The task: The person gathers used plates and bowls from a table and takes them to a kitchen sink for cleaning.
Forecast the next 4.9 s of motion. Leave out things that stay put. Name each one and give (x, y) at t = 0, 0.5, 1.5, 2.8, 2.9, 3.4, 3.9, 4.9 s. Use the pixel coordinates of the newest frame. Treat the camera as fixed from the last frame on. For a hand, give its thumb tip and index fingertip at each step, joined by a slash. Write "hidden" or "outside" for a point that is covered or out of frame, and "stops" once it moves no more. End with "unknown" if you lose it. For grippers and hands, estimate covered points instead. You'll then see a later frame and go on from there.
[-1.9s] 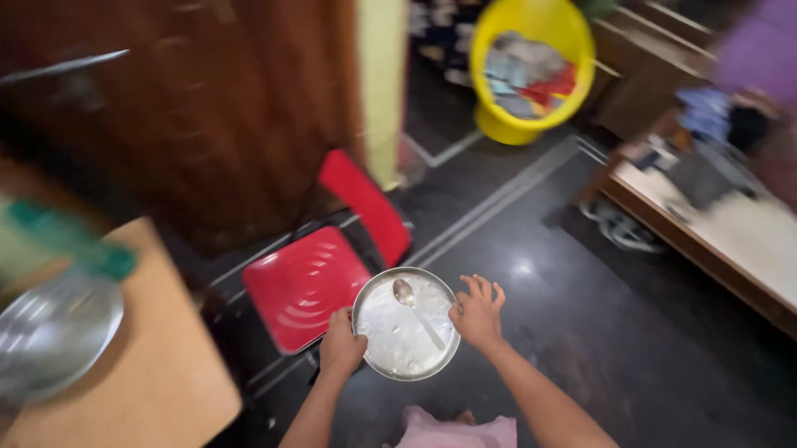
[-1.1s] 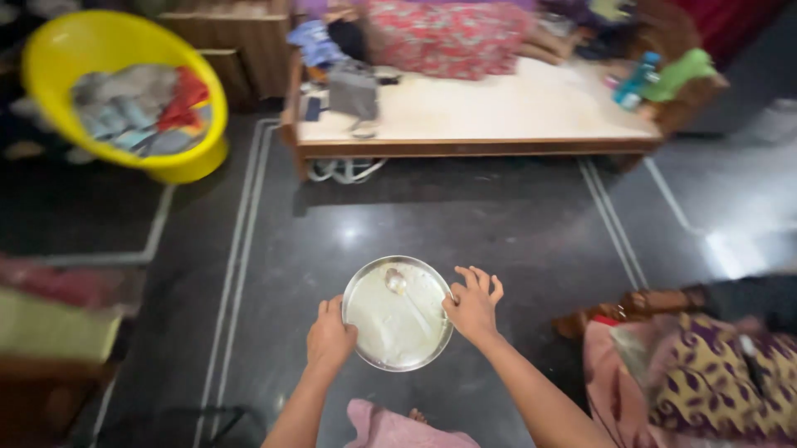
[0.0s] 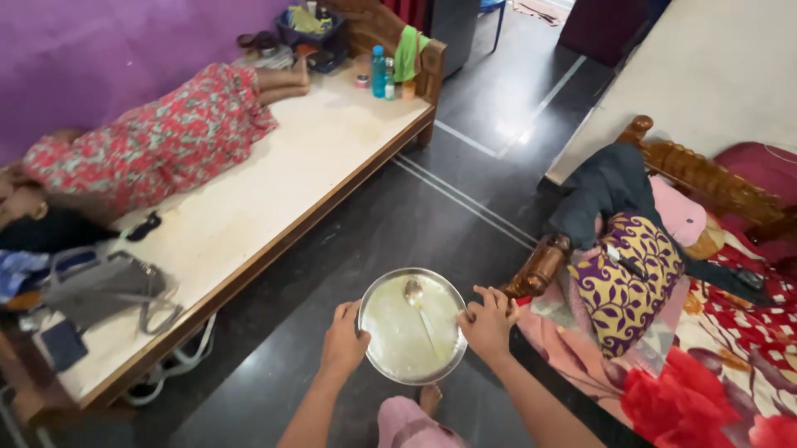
small steel plate with spoon: (413, 326) (466, 224) (501, 114) (575, 14) (579, 5) outside outside outside
left hand: (362, 332)/(358, 300) (421, 224)/(419, 200) (470, 99)/(475, 86) (547, 2)/outside outside outside outside outside
right hand: (462, 316)/(472, 323) (507, 219)/(514, 225) (538, 123)/(540, 129) (608, 22)/(609, 27) (611, 11)/(612, 16) outside outside outside

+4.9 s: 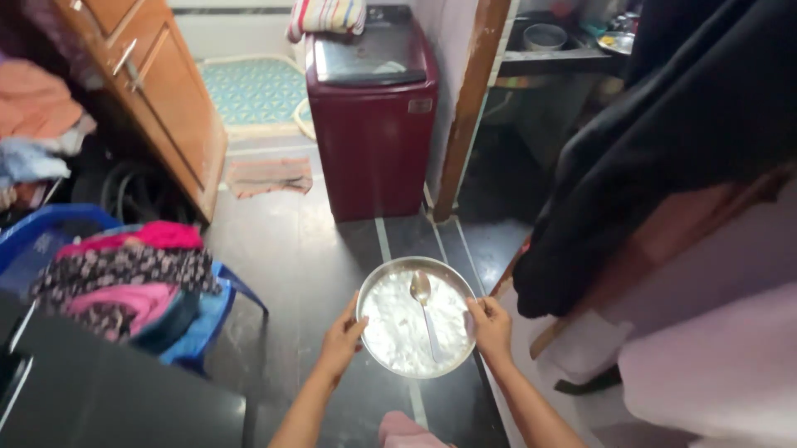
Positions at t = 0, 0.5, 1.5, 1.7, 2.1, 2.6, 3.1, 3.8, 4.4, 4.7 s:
small steel plate with spoon: (417, 317) (423, 242) (493, 163) (502, 159) (532, 158) (594, 148) (680, 112) (675, 42) (677, 11) outside
left hand: (366, 319)/(357, 295) (380, 236)/(375, 212) (457, 143)/(463, 126) (465, 141)/(475, 123) (497, 133)/(509, 119) (564, 116)/(565, 114) (650, 82)/(647, 83) (650, 17)/(647, 19) outside outside
right hand: (469, 300)/(473, 316) (469, 227)/(474, 240) (534, 159)/(534, 172) (542, 157)/(540, 170) (574, 163)/(569, 175) (643, 152)/(639, 160) (738, 110)/(734, 119) (720, 32)/(720, 40) outside/(723, 0) outside

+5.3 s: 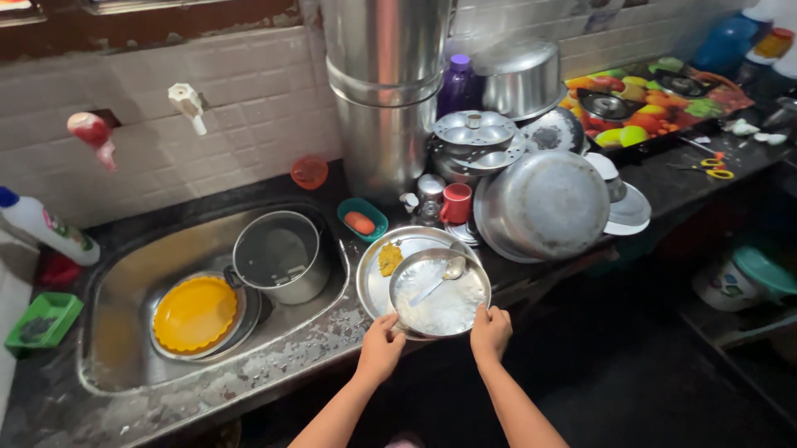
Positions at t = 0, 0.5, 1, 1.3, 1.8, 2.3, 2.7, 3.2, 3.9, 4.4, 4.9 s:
small steel plate with spoon: (440, 292) (440, 289) (415, 324) (415, 324) (415, 324) hidden hidden hidden hidden hidden hidden
left hand: (402, 335)/(396, 315) (337, 380)/(335, 359) outside outside outside outside unknown
right hand: (481, 305)/(484, 322) (476, 306)/(481, 320) (439, 362)/(457, 364) outside outside outside unknown

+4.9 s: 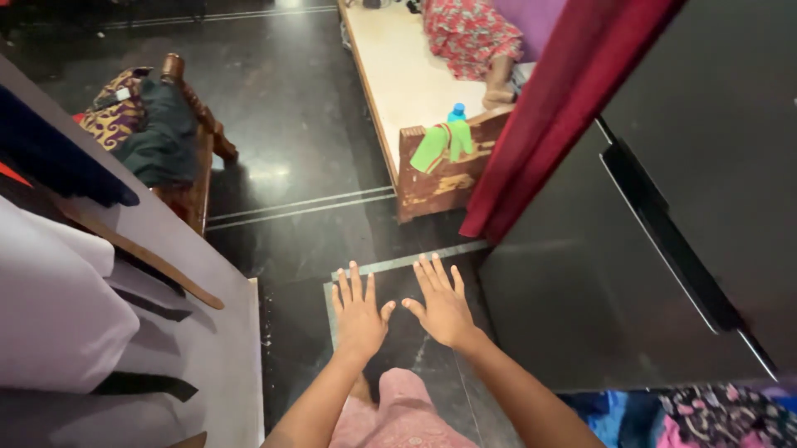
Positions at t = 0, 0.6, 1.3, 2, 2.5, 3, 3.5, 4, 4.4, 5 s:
left hand: (394, 302)/(368, 274) (347, 203)/(329, 163) (314, 98)/(288, 68) (281, 26)/(257, 6) outside outside outside outside outside outside
right hand: (404, 302)/(418, 262) (351, 190)/(364, 159) (310, 89)/(312, 63) (276, 16)/outside outside outside outside outside outside outside

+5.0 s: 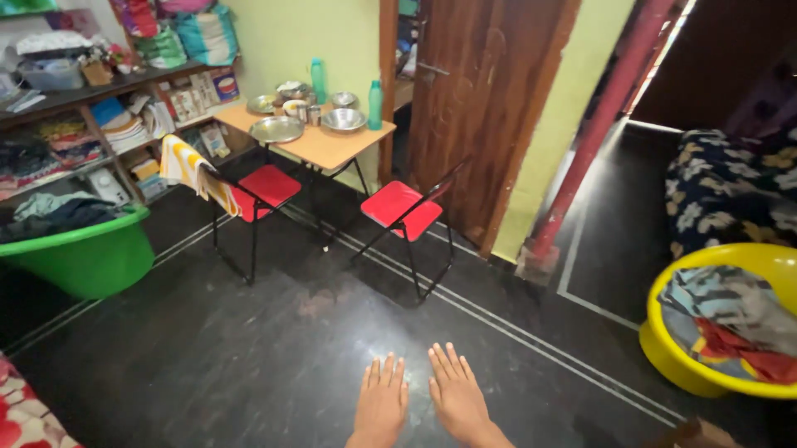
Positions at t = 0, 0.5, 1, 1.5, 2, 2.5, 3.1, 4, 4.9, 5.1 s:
left hand: (405, 387)/(400, 361) (310, 360)/(301, 321) (248, 320)/(240, 286) (286, 254)/(273, 226) (303, 223)/(285, 201) (288, 175)/(278, 157) (303, 134)/(292, 121) (290, 137)/(277, 126) (257, 156)/(254, 154) (261, 158)/(260, 159)
right hand: (431, 381)/(432, 352) (334, 358)/(343, 321) (278, 319)/(289, 285) (304, 250)/(310, 222) (307, 221)/(308, 197) (290, 174)/(296, 155) (304, 132)/(314, 115) (300, 139)/(310, 125) (318, 171)/(324, 170) (323, 175)/(328, 173)

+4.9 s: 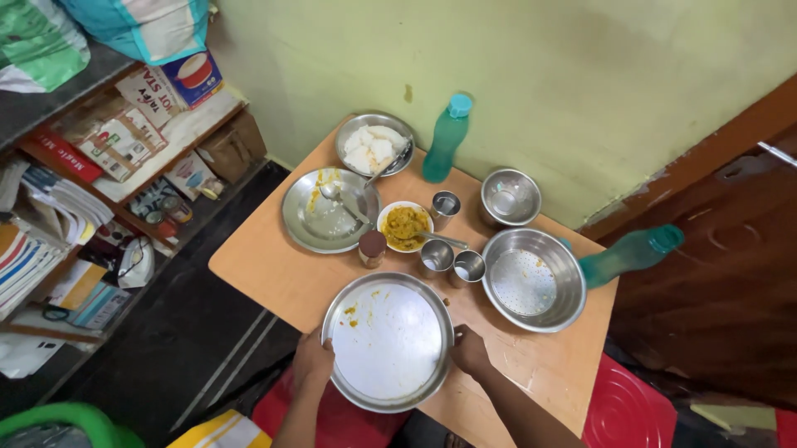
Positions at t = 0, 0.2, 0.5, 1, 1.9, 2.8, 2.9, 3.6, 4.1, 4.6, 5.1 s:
large steel plate with yellow food stains: (387, 342) (403, 360) (454, 391) outside outside outside outside hidden hidden hidden hidden
left hand: (330, 340)/(319, 325) (338, 348)/(335, 341) (390, 351)/(385, 350) (510, 375)/(510, 363) outside outside outside unknown
right hand: (449, 348)/(453, 333) (467, 371)/(471, 359) (515, 415)/(522, 404) outside outside unknown

